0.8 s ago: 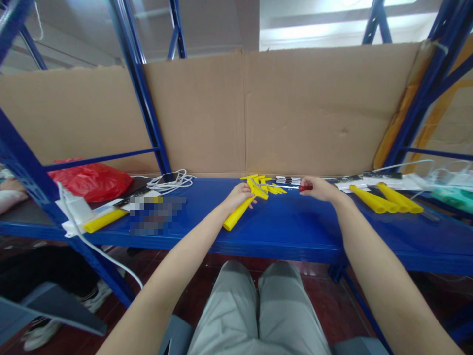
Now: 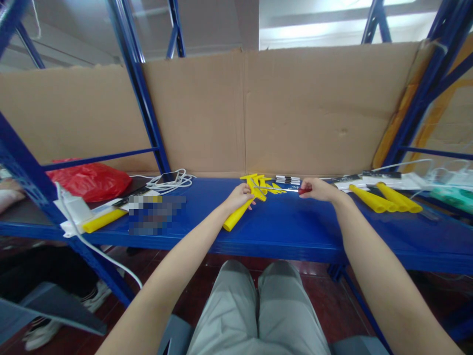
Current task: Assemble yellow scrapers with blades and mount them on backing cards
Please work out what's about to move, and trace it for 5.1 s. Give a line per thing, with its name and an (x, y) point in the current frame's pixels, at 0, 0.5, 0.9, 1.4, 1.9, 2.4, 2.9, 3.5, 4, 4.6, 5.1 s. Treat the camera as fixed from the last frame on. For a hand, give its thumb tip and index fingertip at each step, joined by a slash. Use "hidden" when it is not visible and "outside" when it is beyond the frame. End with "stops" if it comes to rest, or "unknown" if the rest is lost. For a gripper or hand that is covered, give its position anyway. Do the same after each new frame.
left hand: (256, 196)/(254, 189) (253, 196)/(253, 189) (249, 195)/(251, 188) (247, 196)/(249, 189) stops
right hand: (299, 196)/(302, 192) (300, 196)/(302, 195) (298, 197)/(305, 200) (293, 201)/(303, 195) (291, 202)/(301, 194) (288, 203)/(298, 196) (288, 202)/(298, 195) (288, 198)/(298, 197) (288, 200)/(297, 200) (288, 202)/(296, 200) (290, 200)/(297, 196)

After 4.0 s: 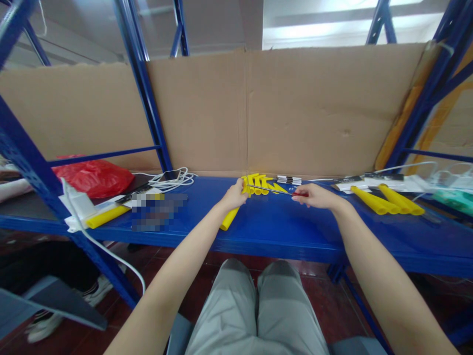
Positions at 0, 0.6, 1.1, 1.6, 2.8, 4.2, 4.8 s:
red-handled screwdriver: (284, 192) (283, 194) (283, 193) (283, 193) (283, 193) (299, 199) (313, 198)
right hand: (290, 200)/(298, 201) (289, 202)/(298, 200) (291, 200)/(298, 196) (290, 199)/(297, 196) (288, 199)/(296, 200) (307, 200)/(307, 201) (320, 199)/(318, 199)

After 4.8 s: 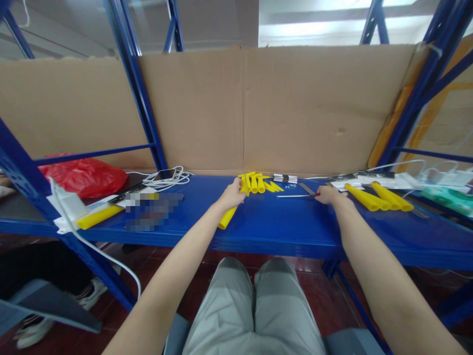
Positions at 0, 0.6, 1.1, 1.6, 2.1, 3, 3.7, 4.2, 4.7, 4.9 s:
yellow plastic scraper: (232, 210) (235, 208) (238, 212) (239, 215) (238, 201) (234, 193) (218, 189) (229, 189) (240, 188) (249, 193)
black and white backing card: hidden hidden hidden hidden (296, 159) (282, 160) (252, 194) (248, 194) (246, 192) (246, 189)
left hand: (244, 194)/(245, 186) (246, 193)/(245, 186) (247, 194)/(246, 186) (246, 192)/(248, 185) (246, 188)/(237, 182) (234, 181)/(230, 176) (212, 185)/(208, 178) unknown
right hand: (315, 197)/(313, 197) (303, 184)/(303, 182) (290, 174)/(296, 174) (284, 177)/(292, 174) (299, 164)/(311, 157) (290, 165)/(287, 166) (259, 186)/(261, 188) (255, 184)/(258, 186) (255, 184)/(258, 186) (258, 182)/(261, 184)

